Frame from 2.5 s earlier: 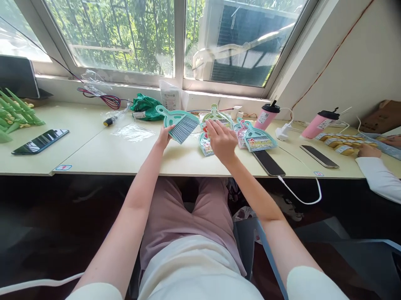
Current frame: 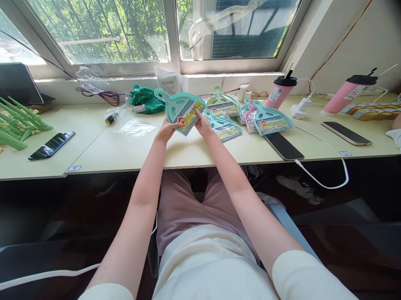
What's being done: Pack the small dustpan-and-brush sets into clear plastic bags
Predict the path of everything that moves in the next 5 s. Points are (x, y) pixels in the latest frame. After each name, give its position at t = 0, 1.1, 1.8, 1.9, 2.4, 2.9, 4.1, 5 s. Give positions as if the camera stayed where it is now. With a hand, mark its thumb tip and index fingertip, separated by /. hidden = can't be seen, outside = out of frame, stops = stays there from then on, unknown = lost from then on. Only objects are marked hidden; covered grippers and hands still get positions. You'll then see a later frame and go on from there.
mint green dustpan: (184, 109) (190, 107) (197, 103) (196, 103) (195, 103) (191, 106) (176, 123) (191, 104)
mint brush with gray bristles: (184, 111) (190, 108) (198, 104) (196, 104) (195, 104) (192, 107) (177, 124) (192, 105)
colorful label card: (189, 117) (197, 113) (203, 109) (201, 109) (200, 110) (197, 113) (185, 126) (196, 112)
clear plastic bag: (135, 127) (135, 127) (166, 110) (170, 116) (173, 117) (173, 119) (155, 109) (169, 84)
left hand: (184, 125)/(177, 107) (160, 125)/(150, 117) (165, 126)/(166, 122) (168, 125)/(167, 118) (168, 127)/(166, 115) (170, 124)/(167, 120) (138, 116)/(142, 116) (178, 115)/(174, 103)
right hand: (194, 110)/(193, 110) (195, 113)/(199, 110) (202, 108)/(205, 107) (201, 107)/(204, 106) (198, 111)/(203, 109) (197, 111)/(201, 109) (185, 126)/(186, 120) (195, 112)/(200, 111)

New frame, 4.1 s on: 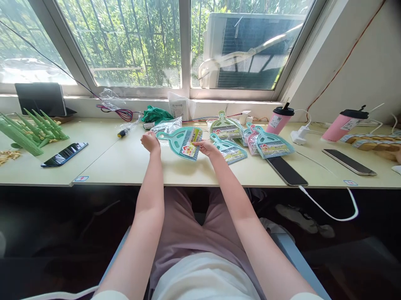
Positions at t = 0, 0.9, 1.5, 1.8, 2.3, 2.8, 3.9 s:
mint green dustpan: (184, 141) (200, 124) (202, 122) (200, 123) (195, 127) (194, 128) (197, 128)
mint brush with gray bristles: (185, 142) (200, 125) (203, 123) (201, 124) (195, 128) (195, 128) (198, 129)
colorful label card: (192, 143) (204, 132) (207, 130) (204, 131) (198, 136) (198, 137) (203, 136)
clear plastic bag: (166, 127) (181, 109) (188, 112) (187, 112) (187, 114) (187, 115) (190, 116)
left hand: (151, 132)/(153, 132) (186, 134)/(184, 123) (203, 143)/(204, 136) (188, 129)/(192, 127) (194, 140)/(192, 130) (194, 140)/(192, 129) (199, 142)/(198, 135)
right hand: (192, 143)/(193, 138) (203, 132)/(207, 131) (205, 129)/(209, 129) (203, 131)/(207, 130) (205, 132)/(205, 130) (204, 134)/(206, 128) (208, 132)/(212, 128)

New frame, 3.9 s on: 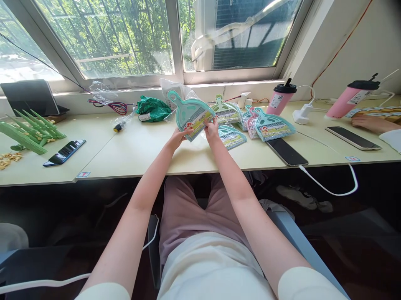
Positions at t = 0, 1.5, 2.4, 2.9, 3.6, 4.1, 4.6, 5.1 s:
clear plastic bag: (184, 103) (182, 103) (187, 108) (188, 111) (189, 114) (187, 116) (192, 118) (195, 123)
left hand: (195, 131)/(194, 123) (191, 131)/(189, 123) (192, 130)/(192, 124) (192, 131)/(190, 125) (191, 133)/(190, 126) (186, 131)/(186, 124) (187, 134)/(188, 127) (189, 139)/(190, 132)
right hand: (204, 119)/(208, 115) (197, 121)/(205, 110) (197, 120)/(206, 109) (197, 121)/(206, 111) (201, 121)/(205, 115) (204, 110)/(201, 111) unknown

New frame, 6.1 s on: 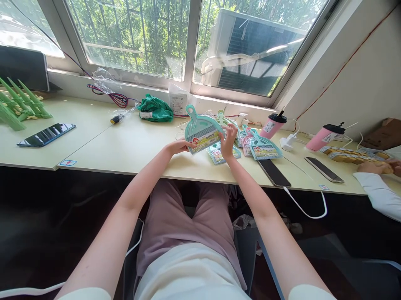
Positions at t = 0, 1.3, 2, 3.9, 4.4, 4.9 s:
mint green dustpan: (202, 131) (204, 129) (222, 145) (239, 150) (225, 147) (232, 147)
mint brush with gray bristles: (203, 132) (204, 131) (223, 146) (239, 150) (226, 148) (233, 148)
colorful label card: (206, 140) (204, 139) (225, 153) (242, 156) (229, 154) (236, 155)
clear plastic bag: (203, 133) (204, 132) (222, 146) (239, 151) (224, 149) (231, 149)
left hand: (197, 147)/(197, 142) (197, 134)/(195, 135) (188, 122)/(194, 131) (181, 135)/(183, 132) stops

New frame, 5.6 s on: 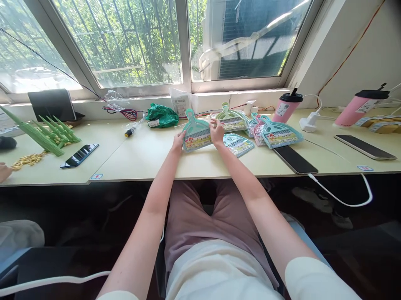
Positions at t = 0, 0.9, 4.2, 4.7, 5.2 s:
mint green dustpan: (197, 133) (173, 124) (195, 132) (198, 134) (191, 127)
mint brush with gray bristles: (197, 135) (174, 125) (195, 133) (198, 135) (210, 146)
colorful label card: (199, 142) (178, 126) hidden hidden hidden
clear plastic bag: (197, 135) (174, 125) (164, 136) stops
right hand: (208, 123)/(207, 120) (196, 139)/(191, 142) (203, 126)/(202, 123) (208, 125)/(207, 129) (213, 134)/(219, 138)

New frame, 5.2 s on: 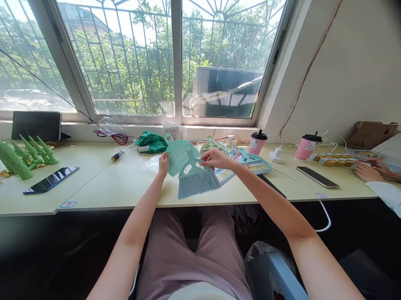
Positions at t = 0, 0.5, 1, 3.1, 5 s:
mint green dustpan: (180, 156) (190, 180) (190, 180) (187, 167) (169, 149)
mint brush with gray bristles: (196, 174) (223, 171) (225, 175) (187, 165) (169, 150)
left hand: (173, 150)/(172, 156) (183, 163)/(185, 164) (183, 162)/(182, 163) (182, 159)/(179, 163) (164, 152)/(158, 149)
right hand: (199, 164)/(205, 168) (223, 167)/(227, 168) (229, 172)/(228, 170) (187, 156)/(188, 157) (187, 180)/(183, 174)

